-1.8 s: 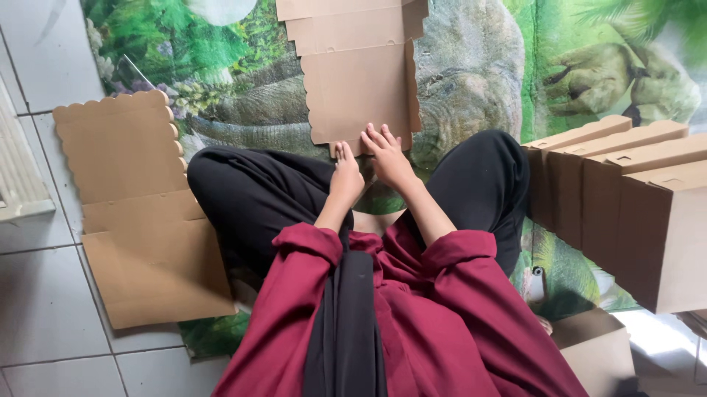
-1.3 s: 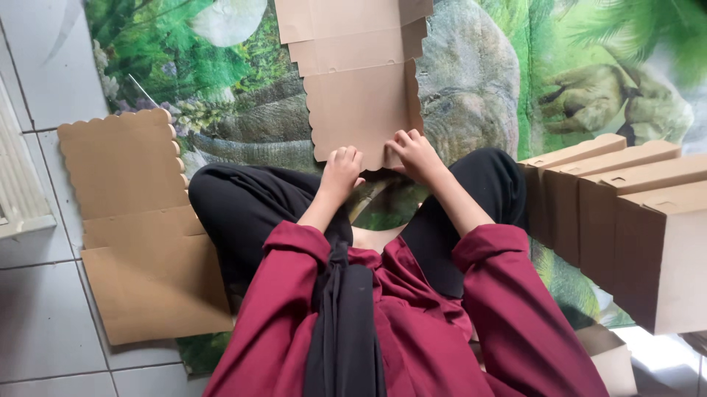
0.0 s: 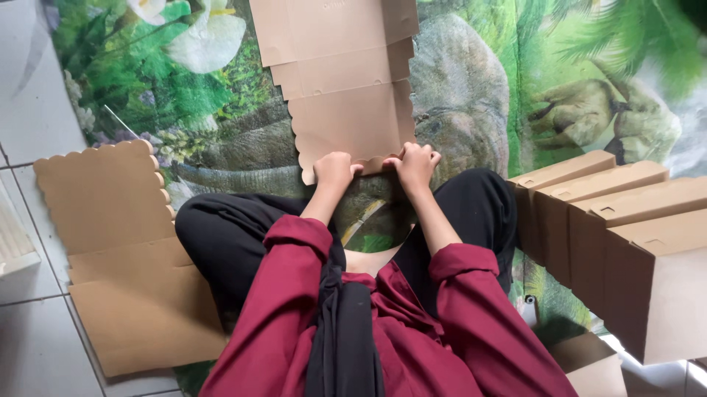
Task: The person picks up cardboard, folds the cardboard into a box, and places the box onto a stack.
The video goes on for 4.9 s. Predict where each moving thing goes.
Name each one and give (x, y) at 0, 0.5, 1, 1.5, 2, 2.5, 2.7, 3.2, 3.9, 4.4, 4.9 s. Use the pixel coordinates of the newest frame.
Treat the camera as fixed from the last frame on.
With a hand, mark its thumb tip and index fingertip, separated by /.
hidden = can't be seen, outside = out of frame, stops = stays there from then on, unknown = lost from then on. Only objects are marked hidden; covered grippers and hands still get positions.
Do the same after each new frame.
brown cardboard box blank with scalloped edges: (340, 68) (342, 63) (329, 99) (292, 135) (293, 133) (302, 124) (301, 125) (298, 120) (295, 112) stops
left hand: (359, 169)/(346, 167) (334, 178)/(331, 177) (381, 244)/(380, 225) (258, 258)/(268, 263) (267, 250)/(270, 267) (269, 247)/(272, 265) (269, 244)/(272, 262) (350, 188)/(348, 164) (348, 148)/(350, 143) (382, 178)/(379, 143) (379, 174)/(380, 143)
right hand: (388, 162)/(401, 161) (386, 175)/(410, 153) (384, 203)/(400, 192) (409, 165)/(429, 149) (364, 210)/(358, 180) (382, 193)/(379, 162) (380, 192)/(380, 170) (392, 165)/(382, 163) (392, 148)/(407, 143) (409, 144)/(409, 134) (401, 175)/(392, 145)

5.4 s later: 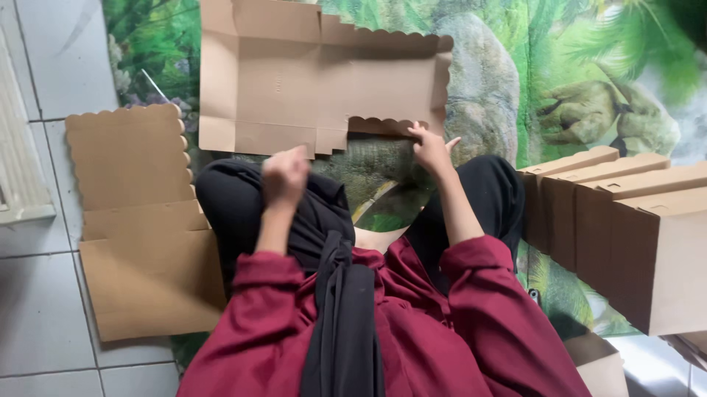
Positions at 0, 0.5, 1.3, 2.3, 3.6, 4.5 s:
brown cardboard box blank with scalloped edges: (323, 84) (320, 84) (313, 84) (317, 69) (408, 90) (413, 83)
left hand: (305, 154)/(301, 164) (230, 170)/(237, 189) (228, 167)/(234, 189) (225, 162)/(230, 185) (228, 168)/(234, 189) (353, 176)/(360, 144)
right hand: (419, 146)/(407, 128) (337, 153)/(330, 122) (342, 139)/(332, 129) (323, 131)/(312, 117) (439, 137)/(439, 126) (401, 163)/(383, 141)

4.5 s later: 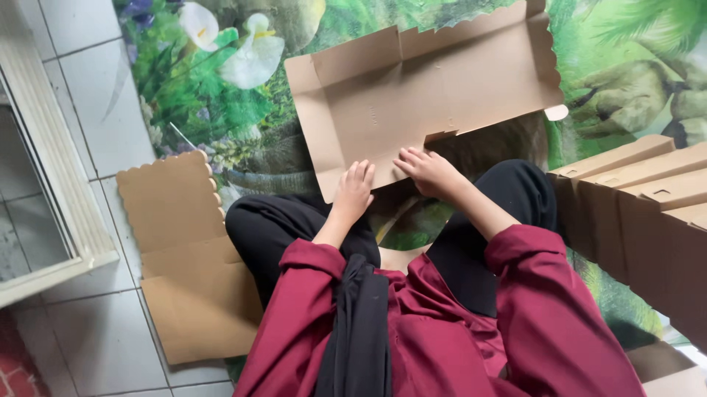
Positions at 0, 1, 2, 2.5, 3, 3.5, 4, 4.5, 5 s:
brown cardboard box blank with scalloped edges: (420, 99) (423, 91) (416, 89) (418, 92) (410, 91) (409, 90) (383, 66) (385, 63) (385, 75)
left hand: (370, 198)/(373, 166) (379, 160)/(388, 146) (390, 180)/(386, 147) (271, 197)/(283, 221) (253, 230)/(262, 244) stops
right hand: (417, 180)/(396, 161) (410, 162)/(401, 135) (392, 176)/(396, 141) (401, 176)/(396, 166) (366, 140)/(399, 155) (399, 161)/(431, 148) (455, 121)/(474, 109) (438, 164)/(445, 150) (418, 200)/(419, 159)

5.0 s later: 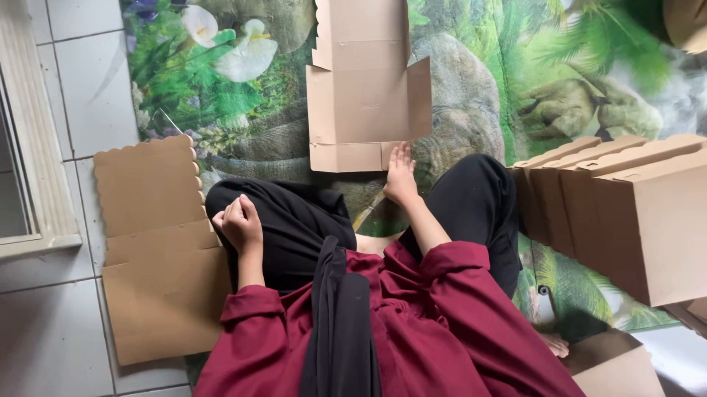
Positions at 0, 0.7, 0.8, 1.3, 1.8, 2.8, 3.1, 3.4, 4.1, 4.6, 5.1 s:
brown cardboard box blank with scalloped edges: (368, 75) (365, 68) (364, 73) (351, 107) (354, 134) (358, 124) (358, 115) (348, 106) (346, 96) stops
left hand: (241, 198)/(248, 212) (241, 197)/(249, 210) (242, 197)/(249, 211) (283, 187)/(278, 190) (322, 195)/(309, 177) (328, 189)/(321, 192) (331, 189)/(322, 190) (338, 189)/(328, 189) stops
right hand: (396, 185)/(396, 148) (404, 157)/(400, 140) (407, 158)/(402, 141) (426, 182)/(421, 164) (415, 189)/(437, 166) (352, 217)/(350, 217) (365, 202)/(371, 200) (349, 190)/(354, 188) (340, 174)/(347, 176) (334, 182)/(342, 179) (342, 185)/(348, 181)

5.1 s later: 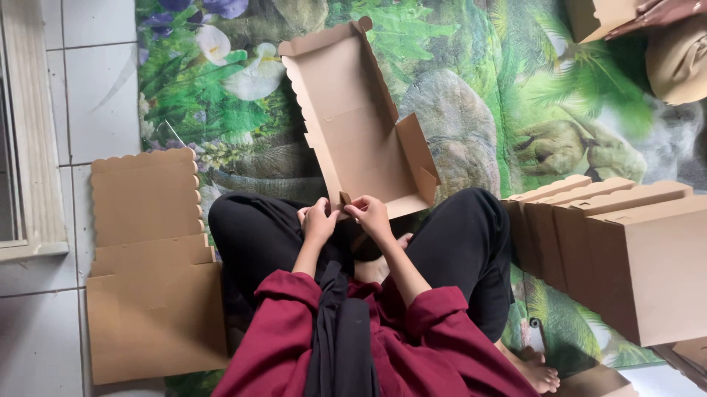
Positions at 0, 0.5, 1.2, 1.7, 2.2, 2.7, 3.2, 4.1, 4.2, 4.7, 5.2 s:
left hand: (339, 212)/(330, 205) (340, 213)/(330, 203) (339, 207)/(324, 198) (339, 207)/(324, 198) (339, 208)/(325, 197) (337, 212)/(322, 180) (343, 208)/(347, 206) (347, 209)/(346, 210) (344, 207)/(346, 210) (344, 203)/(352, 202) (349, 209)/(352, 204)
right hand: (345, 207)/(350, 204) (343, 207)/(347, 204) (340, 203)/(343, 203) (339, 204)/(344, 204) (344, 202)/(344, 204) (352, 206)/(355, 206) (351, 222)/(356, 214) (355, 219)/(354, 212) (356, 218)/(354, 211) (362, 216)/(359, 209) (363, 217)/(357, 212)

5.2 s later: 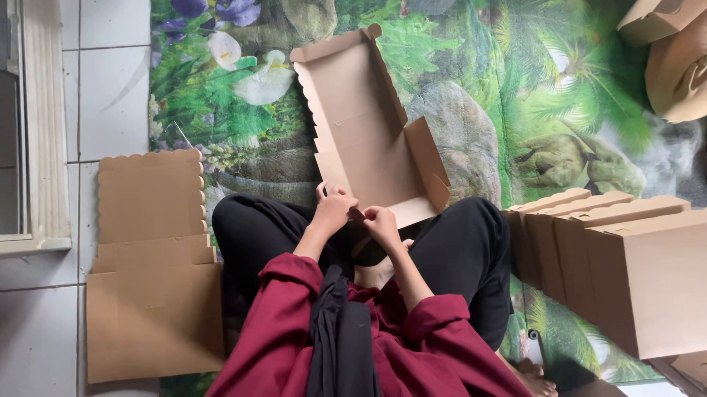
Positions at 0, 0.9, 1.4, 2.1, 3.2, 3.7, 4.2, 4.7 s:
brown cardboard box blank with scalloped edges: (365, 127) (369, 136) (368, 136) (364, 136) (354, 132) (350, 136) (354, 144) (353, 143)
left hand: (352, 214)/(355, 209) (358, 209)/(349, 200) (368, 214)/(358, 205) (363, 219)/(358, 211) (340, 208)/(310, 191) (347, 219)/(338, 215) stops
right hand: (365, 222)/(360, 217) (371, 207)/(372, 205) (369, 219)/(374, 213) (376, 221)/(378, 217) (372, 214)/(374, 209) (359, 215)/(360, 210) (355, 214)/(357, 210) (356, 213)/(354, 210)

